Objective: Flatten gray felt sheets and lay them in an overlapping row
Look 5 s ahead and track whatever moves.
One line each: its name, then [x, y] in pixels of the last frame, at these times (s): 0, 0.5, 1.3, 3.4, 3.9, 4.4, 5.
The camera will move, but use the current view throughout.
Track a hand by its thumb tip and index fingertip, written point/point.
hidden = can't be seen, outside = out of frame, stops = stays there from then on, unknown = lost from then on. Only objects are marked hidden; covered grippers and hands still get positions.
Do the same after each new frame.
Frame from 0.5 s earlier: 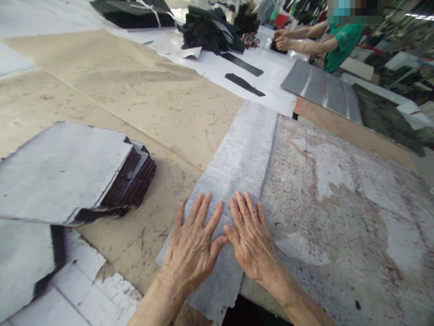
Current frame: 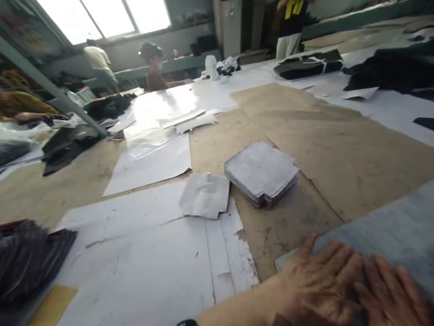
stack of gray felt sheets with maroon backing: [205, 195] [205, 195] [209, 195] outside outside [189, 324] [194, 320]
left hand: [378, 311]/[367, 259] [178, 223]/[182, 214] [181, 213]/[181, 200] unknown

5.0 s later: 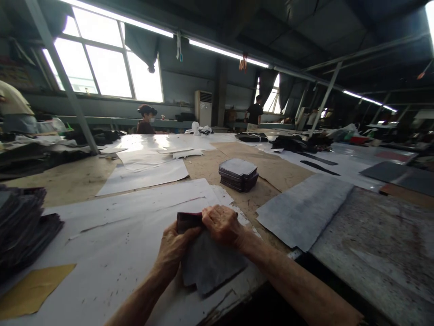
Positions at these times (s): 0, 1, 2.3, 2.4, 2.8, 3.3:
stack of gray felt sheets with maroon backing: [210, 255] [210, 255] [201, 233] [199, 231] [194, 234] [195, 233]
left hand: [201, 226]/[199, 223] [204, 233]/[203, 223] [186, 220]/[187, 212] [184, 220]/[184, 208] [184, 218]/[181, 217] [177, 208]/[177, 211]
right hand: [207, 215]/[201, 218] [211, 220]/[200, 215] [203, 214]/[203, 210] [201, 215]/[203, 211] [204, 214]/[205, 208] [206, 212]/[207, 203]

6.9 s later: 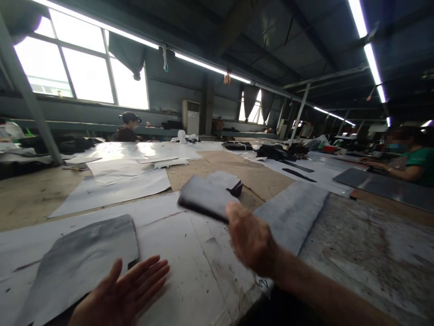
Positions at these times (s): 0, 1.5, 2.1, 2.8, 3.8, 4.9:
stack of gray felt sheets with maroon backing: [207, 199] [190, 300] [187, 315] outside outside outside
left hand: [129, 255]/[157, 260] [172, 272]/[171, 266] [175, 287]/[174, 279] [178, 301]/[177, 289] [170, 314]/[173, 294] [176, 298]/[174, 301]
right hand: [234, 226]/[218, 210] [205, 253]/[203, 245] [209, 267]/[212, 249] [181, 303]/[177, 258] [242, 253]/[235, 257] [200, 258]/[196, 260]

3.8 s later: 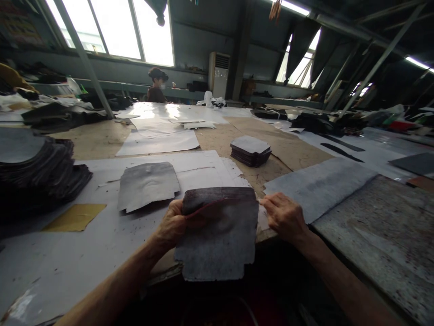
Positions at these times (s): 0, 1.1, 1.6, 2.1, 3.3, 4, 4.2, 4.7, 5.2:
stack of gray felt sheets with maroon backing: [217, 234] [217, 248] [217, 251] [211, 253] [218, 229] [219, 280] [214, 304] outside outside
left hand: [208, 223]/[209, 214] [211, 217]/[209, 219] [206, 221]/[208, 225] [201, 219]/[201, 223] [211, 214]/[214, 206] [196, 277]/[198, 261] outside/[184, 290] outside/[160, 322] outside
right hand: [265, 203]/[257, 205] [230, 197]/[226, 199] [225, 202]/[218, 204] [215, 220]/[205, 214] [238, 223]/[238, 202] [245, 254]/[241, 229] [231, 270]/[217, 254] [229, 312]/[219, 283] [230, 311]/[224, 285]

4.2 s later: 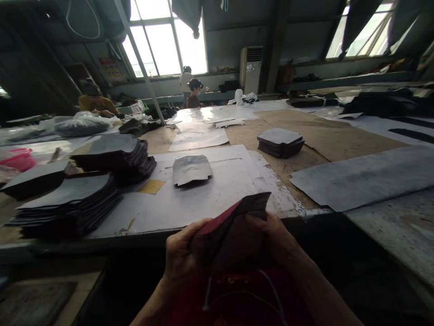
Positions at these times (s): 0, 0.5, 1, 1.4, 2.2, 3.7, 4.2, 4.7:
stack of gray felt sheets with maroon backing: [233, 235] [211, 256] [217, 260] [226, 252] [224, 258] [221, 242] [241, 245] [248, 268]
left hand: [215, 241]/[214, 223] [198, 246]/[200, 239] [205, 250]/[204, 244] [204, 253]/[203, 237] [196, 261]/[204, 240] [219, 252]/[217, 237] [221, 254]/[220, 236] [221, 253]/[221, 238]
right hand: [244, 217]/[237, 212] [242, 239]/[236, 224] [243, 240]/[239, 225] [237, 252]/[234, 237] [242, 247]/[230, 232] [247, 244]/[241, 232] [247, 237]/[246, 235] [253, 231]/[248, 233]

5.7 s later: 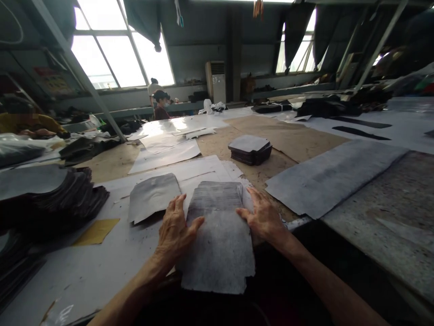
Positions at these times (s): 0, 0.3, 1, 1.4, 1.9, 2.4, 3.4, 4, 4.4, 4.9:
stack of gray felt sheets with maroon backing: [217, 237] [218, 239] [217, 242] [216, 245] [209, 234] [193, 317] outside outside outside outside
left hand: [202, 215]/[190, 196] [205, 249]/[213, 233] [197, 218]/[197, 204] [198, 217]/[191, 193] [189, 218]/[190, 208] [175, 270]/[180, 257] outside/[171, 303] outside/[175, 321] outside/[168, 315] outside/[172, 313]
right hand: [239, 206]/[246, 187] [235, 226]/[222, 225] [229, 212]/[228, 196] [231, 211]/[228, 204] [229, 204]/[230, 193] outside/[211, 317] outside/[214, 316] outside/[217, 316] outside/[216, 308] [237, 305]/[228, 291]

